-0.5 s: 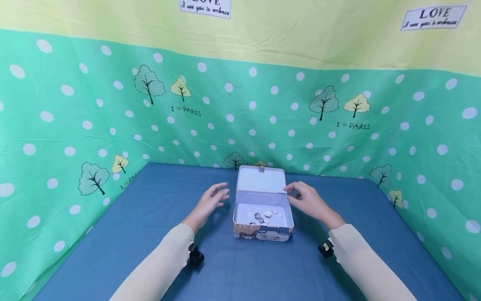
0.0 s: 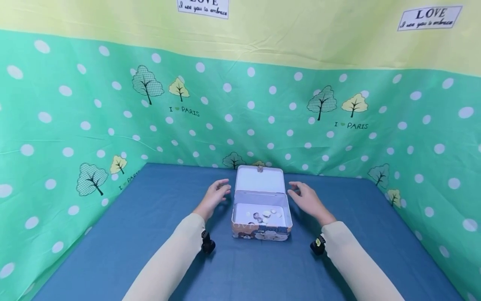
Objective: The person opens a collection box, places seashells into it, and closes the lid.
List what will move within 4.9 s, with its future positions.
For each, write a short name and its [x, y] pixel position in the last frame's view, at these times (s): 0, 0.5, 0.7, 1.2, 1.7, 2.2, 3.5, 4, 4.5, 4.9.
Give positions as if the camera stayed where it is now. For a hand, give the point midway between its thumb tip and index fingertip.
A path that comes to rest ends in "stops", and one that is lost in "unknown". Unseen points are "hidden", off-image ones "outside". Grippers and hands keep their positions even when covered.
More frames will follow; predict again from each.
right hand: [288, 187] [286, 186] [285, 187] [283, 186] [284, 184] [285, 183] [289, 192] [289, 194] [285, 202] [271, 202]

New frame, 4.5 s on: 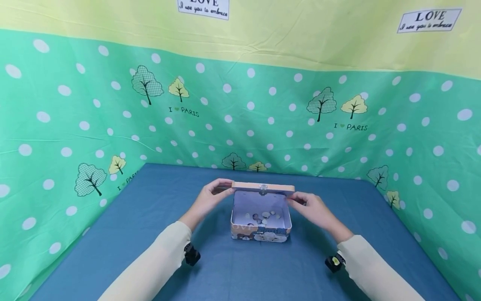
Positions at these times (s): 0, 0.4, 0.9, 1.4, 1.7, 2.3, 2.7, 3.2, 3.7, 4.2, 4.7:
left hand: [231, 187] [231, 188] [232, 193] [233, 200] [234, 204] [234, 214] stops
right hand: [284, 203] [271, 203] [263, 210] [261, 220] [259, 226] [258, 242] [257, 244] stops

